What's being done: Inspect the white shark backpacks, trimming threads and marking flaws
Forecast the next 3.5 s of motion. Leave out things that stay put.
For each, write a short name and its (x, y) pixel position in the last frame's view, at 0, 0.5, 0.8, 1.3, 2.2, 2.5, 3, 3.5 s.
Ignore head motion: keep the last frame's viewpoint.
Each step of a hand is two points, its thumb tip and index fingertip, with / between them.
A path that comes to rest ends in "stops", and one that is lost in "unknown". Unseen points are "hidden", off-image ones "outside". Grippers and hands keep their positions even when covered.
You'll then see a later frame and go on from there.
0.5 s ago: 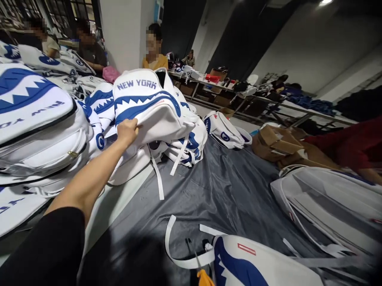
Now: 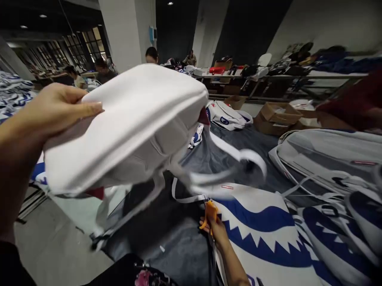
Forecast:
yellow thread-trimming tool: (210, 213) (231, 238) (252, 263) hidden hidden (224, 250) (204, 281) outside
white shark backpack: (128, 127) (157, 230) (157, 227) (154, 231) (157, 216) (159, 211) (158, 218) (158, 212)
left hand: (140, 109)/(134, 114) (194, 174)/(192, 169) (200, 262)/(203, 238) (163, 231)/(165, 224) (203, 251)/(200, 223) (209, 254)/(209, 237) (210, 250)/(207, 232) (167, 233)/(169, 230)

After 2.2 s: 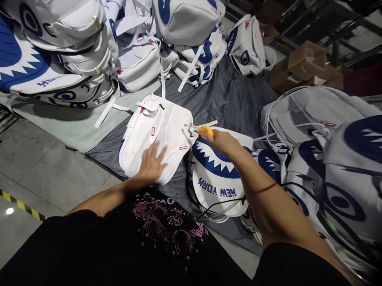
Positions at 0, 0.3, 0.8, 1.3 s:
yellow thread-trimming tool: hidden (215, 165) (196, 180) (171, 184)
left hand: (198, 165)/(198, 147) (200, 167)/(201, 158) (203, 165)/(201, 155) (168, 153)/(168, 151)

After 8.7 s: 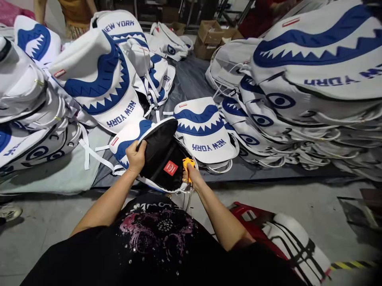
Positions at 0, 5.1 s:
yellow thread-trimming tool: (188, 165) (181, 169)
left hand: (180, 140)/(174, 152) (185, 133)/(184, 140)
right hand: (216, 159)/(211, 167) (211, 169)/(214, 169)

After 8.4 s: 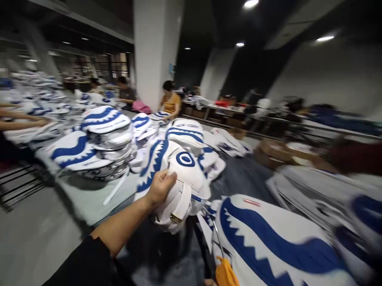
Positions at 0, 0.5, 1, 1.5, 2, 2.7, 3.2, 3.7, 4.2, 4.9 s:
yellow thread-trimming tool: hidden outside (176, 272) (184, 204) (190, 221) (202, 256) (204, 240) outside (148, 258) (146, 272)
white shark backpack: (173, 181) (137, 253) (137, 234) (140, 218) (141, 220) (147, 208) (153, 206) (158, 200) (168, 193) (165, 191)

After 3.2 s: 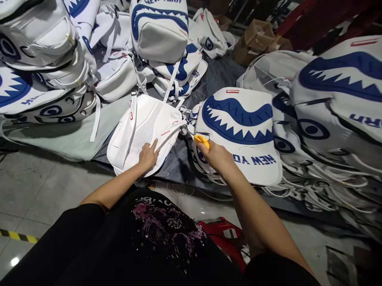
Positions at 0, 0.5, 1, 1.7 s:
yellow thread-trimming tool: (202, 142) (171, 183) (160, 169) (163, 175)
white shark backpack: (145, 135) (148, 128) (154, 121) (151, 119)
left hand: (193, 151)/(191, 140) (147, 144)/(151, 145) (158, 136)/(167, 142) (154, 135)/(166, 146)
right hand: (230, 147)/(234, 150) (202, 189)/(206, 191) (186, 180)/(191, 184) (188, 192)/(192, 194)

